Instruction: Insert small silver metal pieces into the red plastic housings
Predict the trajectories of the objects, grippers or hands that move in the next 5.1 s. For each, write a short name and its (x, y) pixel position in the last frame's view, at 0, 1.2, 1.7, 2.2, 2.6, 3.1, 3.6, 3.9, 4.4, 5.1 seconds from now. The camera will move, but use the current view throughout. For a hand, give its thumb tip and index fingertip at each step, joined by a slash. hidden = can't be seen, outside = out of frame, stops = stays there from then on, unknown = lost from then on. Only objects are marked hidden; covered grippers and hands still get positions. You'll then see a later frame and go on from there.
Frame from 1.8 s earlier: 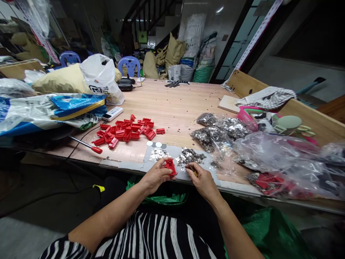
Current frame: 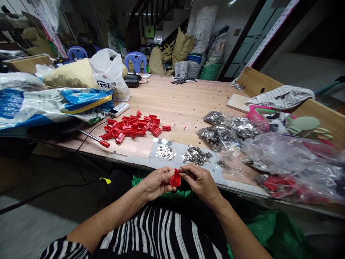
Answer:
red plastic housing: (176, 179) (176, 184) (173, 174) (171, 175) (170, 181) (161, 169) (156, 165) (157, 167) (165, 173) (169, 173)
small yellow-handled screwdriver: (186, 173) (182, 171) (188, 170) (187, 171) (184, 177) (188, 164) (194, 166) (194, 165) (195, 161) (189, 167)
small silver metal piece: hidden hidden hidden hidden hidden hidden hidden hidden (190, 161) (176, 171)
left hand: (175, 170)/(176, 175) (178, 175)/(176, 174) (179, 182)/(177, 167) (176, 180)/(177, 171) (173, 186)/(175, 177) (163, 173)/(161, 165) (159, 168)/(157, 160) (159, 169)/(158, 161) (167, 170)/(170, 165) (175, 173)/(177, 174)
right hand: (181, 173)/(178, 172) (180, 176)/(182, 177) (178, 170)/(182, 171) (176, 173)/(179, 171) (176, 180)/(177, 176) (181, 166)/(181, 165) (191, 164)/(190, 165) (191, 164)/(190, 164) (190, 160)/(192, 162) (178, 168)/(182, 166)

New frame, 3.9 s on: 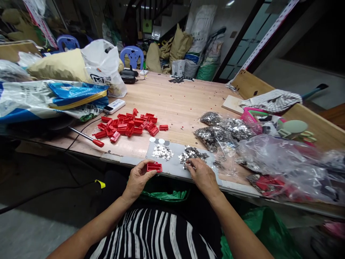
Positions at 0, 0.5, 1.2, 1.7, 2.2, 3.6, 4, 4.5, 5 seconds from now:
red plastic housing: (154, 168) (162, 174) (166, 174) (166, 177) (158, 172) (161, 165) (162, 165) (164, 167) (159, 164)
small yellow-handled screwdriver: (191, 165) (192, 161) (187, 169) (186, 164) (178, 151) (175, 163) (179, 163) (177, 166) (175, 165)
small silver metal piece: hidden (187, 161) (173, 173) (175, 169) hidden hidden hidden hidden hidden
left hand: (157, 171)/(155, 162) (165, 172)/(167, 166) (173, 174)/(174, 175) (173, 176)/(174, 174) (165, 176)/(162, 167) (165, 170)/(167, 158) (166, 170)/(165, 155) (170, 174)/(168, 163) (162, 170)/(165, 160)
right hand: (188, 164)/(187, 165) (188, 161)/(189, 163) (176, 170)/(180, 168) (177, 164)/(179, 163) (176, 153)/(174, 152) (167, 165)/(168, 162) (168, 163)/(172, 162) (168, 168)/(172, 167) (172, 166)/(168, 162)

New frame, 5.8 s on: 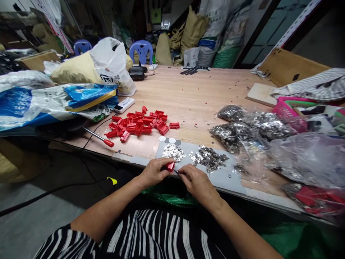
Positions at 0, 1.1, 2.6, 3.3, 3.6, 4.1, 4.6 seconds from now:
red plastic housing: (170, 166) (173, 175) hidden hidden hidden hidden hidden
red plastic housing: hidden hidden hidden (149, 130) (155, 143) (167, 163) (172, 171)
small yellow-handled screwdriver: (179, 173) (183, 180) (200, 162) (203, 171) (202, 168) (195, 168) (185, 169)
left hand: (171, 171)/(177, 161) (170, 169)/(169, 172) (149, 136)/(150, 127) (154, 134)/(155, 134) (160, 146)/(159, 139) (169, 165)/(170, 157) (175, 171)/(178, 168)
right hand: (183, 174)/(178, 174) (182, 182)/(175, 168) (199, 162)/(198, 159) (203, 171)/(201, 169) (201, 169)/(199, 167) (186, 166)/(186, 166) (180, 169)/(175, 169)

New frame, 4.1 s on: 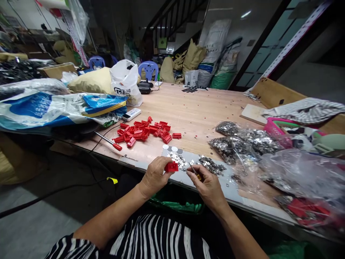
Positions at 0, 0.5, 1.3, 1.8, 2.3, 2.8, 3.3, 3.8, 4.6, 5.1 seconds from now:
red plastic housing: (171, 168) (175, 175) (178, 181) (180, 194) (176, 187) (169, 176) (170, 172) (179, 178) (171, 172) (171, 172)
small yellow-handled screwdriver: (196, 173) (187, 174) (191, 176) (194, 191) (192, 184) (189, 164) (192, 170) (191, 179) (186, 180) (179, 179)
left hand: (173, 170)/(174, 162) (178, 175)/(181, 172) (182, 181)/(183, 180) (185, 201)/(182, 191) (181, 195)/(175, 183) (174, 181)/(168, 171) (174, 177)/(172, 163) (180, 185)/(184, 169) (173, 179)/(177, 166) (173, 179)/(178, 167)
right hand: (188, 171)/(188, 172) (183, 174)/(178, 174) (182, 177)/(187, 178) (187, 194)/(188, 190) (185, 183)/(186, 184) (188, 165)/(187, 165) (185, 169)/(186, 169) (181, 179)/(185, 178) (183, 180)/(179, 177) (182, 180)/(177, 179)

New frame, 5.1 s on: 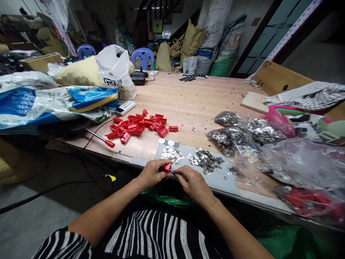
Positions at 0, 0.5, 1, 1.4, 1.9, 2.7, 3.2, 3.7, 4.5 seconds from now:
red plastic housing: (167, 167) (166, 167) (169, 173) (170, 174) (168, 191) hidden hidden hidden hidden
red plastic housing: (163, 132) (163, 132) (163, 132) (163, 132) (163, 132) (166, 132) (159, 135) (164, 153) (168, 165)
small yellow-handled screwdriver: (176, 173) (175, 173) (180, 176) (181, 176) (198, 161) (197, 161) (202, 167) (198, 166) (191, 167)
left hand: (169, 174)/(174, 162) (169, 174)/(172, 165) (167, 168)/(165, 172) (168, 169)/(169, 171) (171, 194)/(175, 193) (167, 136)/(166, 132) (158, 138)/(159, 135) (161, 157)/(162, 148) (168, 165)/(166, 155)
right hand: (178, 175)/(173, 174) (177, 174)/(172, 172) (179, 179)/(172, 166) (179, 178)/(170, 173) (196, 159)/(195, 160) (193, 159)/(192, 159) (195, 163)/(195, 164) (191, 164)/(189, 164) (186, 167)/(184, 166)

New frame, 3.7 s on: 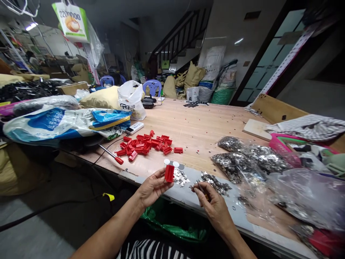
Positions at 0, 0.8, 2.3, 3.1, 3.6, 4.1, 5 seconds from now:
red plastic housing: (169, 173) (173, 186) (181, 206) (169, 194) (168, 193) (172, 193) (176, 200)
small yellow-handled screwdriver: (203, 191) (196, 191) (195, 201) (197, 188) (191, 179) (191, 192) (189, 206)
left hand: (166, 178)/(167, 169) (173, 186)/(171, 176) (185, 209)/(189, 198) (173, 199)/(171, 188) (171, 198)/(171, 187) (174, 196)/(173, 183) (180, 203)/(181, 187)
right hand: (195, 188)/(194, 188) (190, 190)/(189, 189) (185, 201)/(190, 201) (192, 187)/(190, 185) (190, 181)/(190, 181) (182, 190)/(182, 193) (183, 208)/(181, 211)

